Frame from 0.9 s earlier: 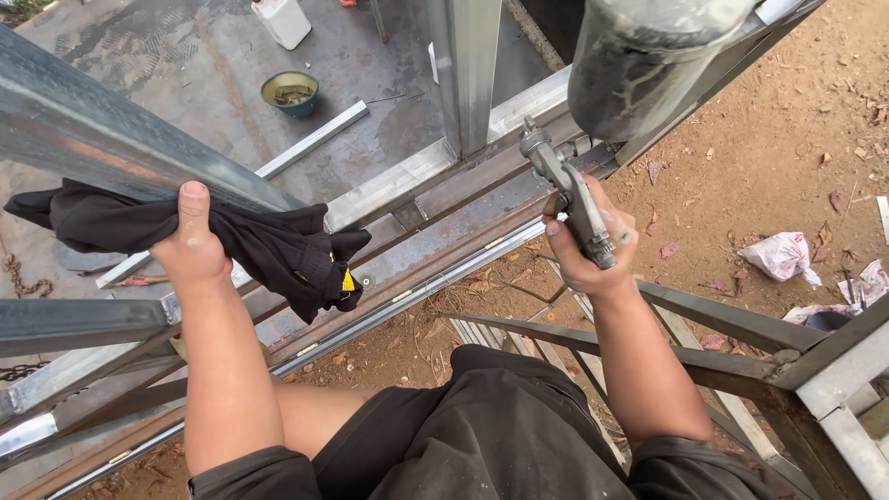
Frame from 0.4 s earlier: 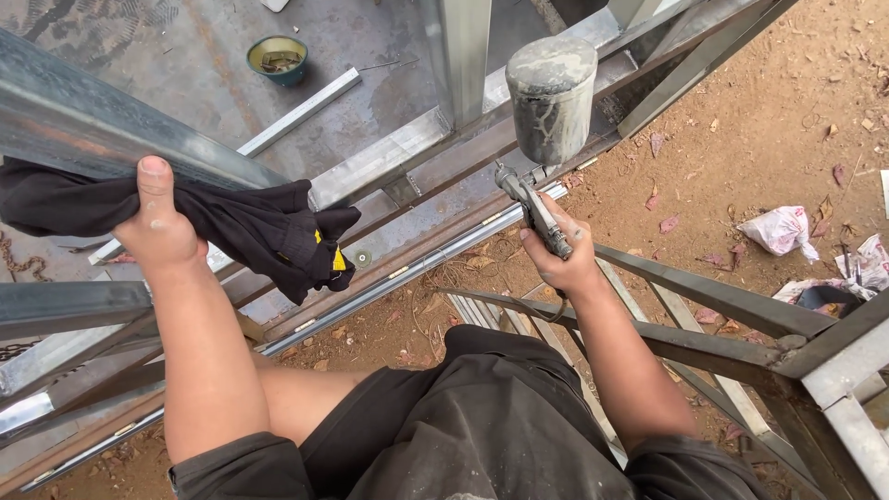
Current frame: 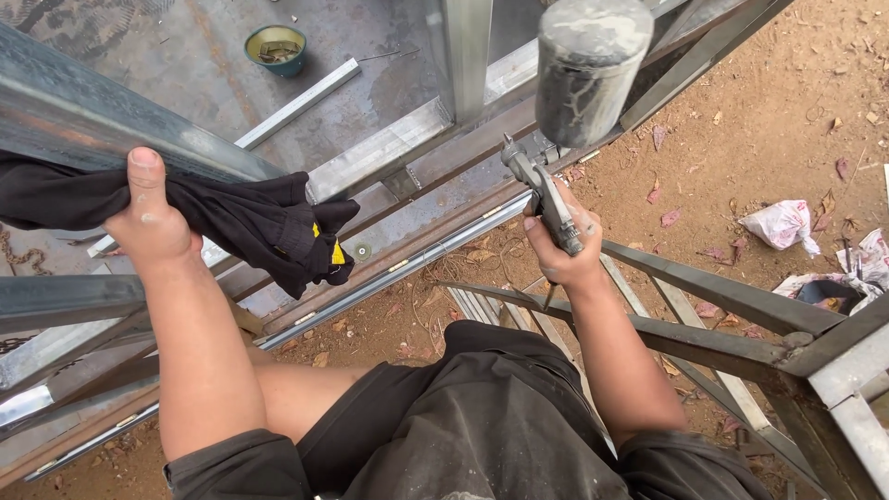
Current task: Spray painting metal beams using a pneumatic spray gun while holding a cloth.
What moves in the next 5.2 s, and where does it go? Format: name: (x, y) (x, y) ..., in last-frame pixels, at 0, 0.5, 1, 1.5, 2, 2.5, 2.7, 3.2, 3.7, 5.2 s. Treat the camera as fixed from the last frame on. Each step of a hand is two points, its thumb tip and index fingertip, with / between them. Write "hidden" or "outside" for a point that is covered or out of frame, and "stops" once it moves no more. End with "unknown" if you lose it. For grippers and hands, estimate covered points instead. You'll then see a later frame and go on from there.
paint spray gun with metal cup: (569, 146) (543, 163) (555, 145) (634, 73) outside (698, 47) (621, 102) (547, 167) (534, 201) (372, 264)
black cloth with yellow patch: (215, 212) (215, 211) (213, 207) (220, 211) (225, 205) (219, 201) (211, 200) (211, 206) (220, 207) (570, 316)
left hand: (140, 153)/(97, 140) (136, 150)/(91, 134) (147, 144)/(104, 131) (158, 146)/(110, 137) (166, 121)/(143, 132) (168, 124)/(114, 131) (162, 135)/(125, 131) (153, 145)/(104, 137) (171, 148)/(120, 130) (426, 362)/(361, 309)
right hand: (525, 218)/(530, 196) (510, 224)/(513, 195) (523, 222)/(526, 196) (562, 193)/(582, 136) (732, 109)/(767, 24) (586, 191)/(602, 132) (548, 211)/(556, 166) (517, 231)/(523, 199) (505, 280)/(517, 233) (389, 335)/(380, 283)

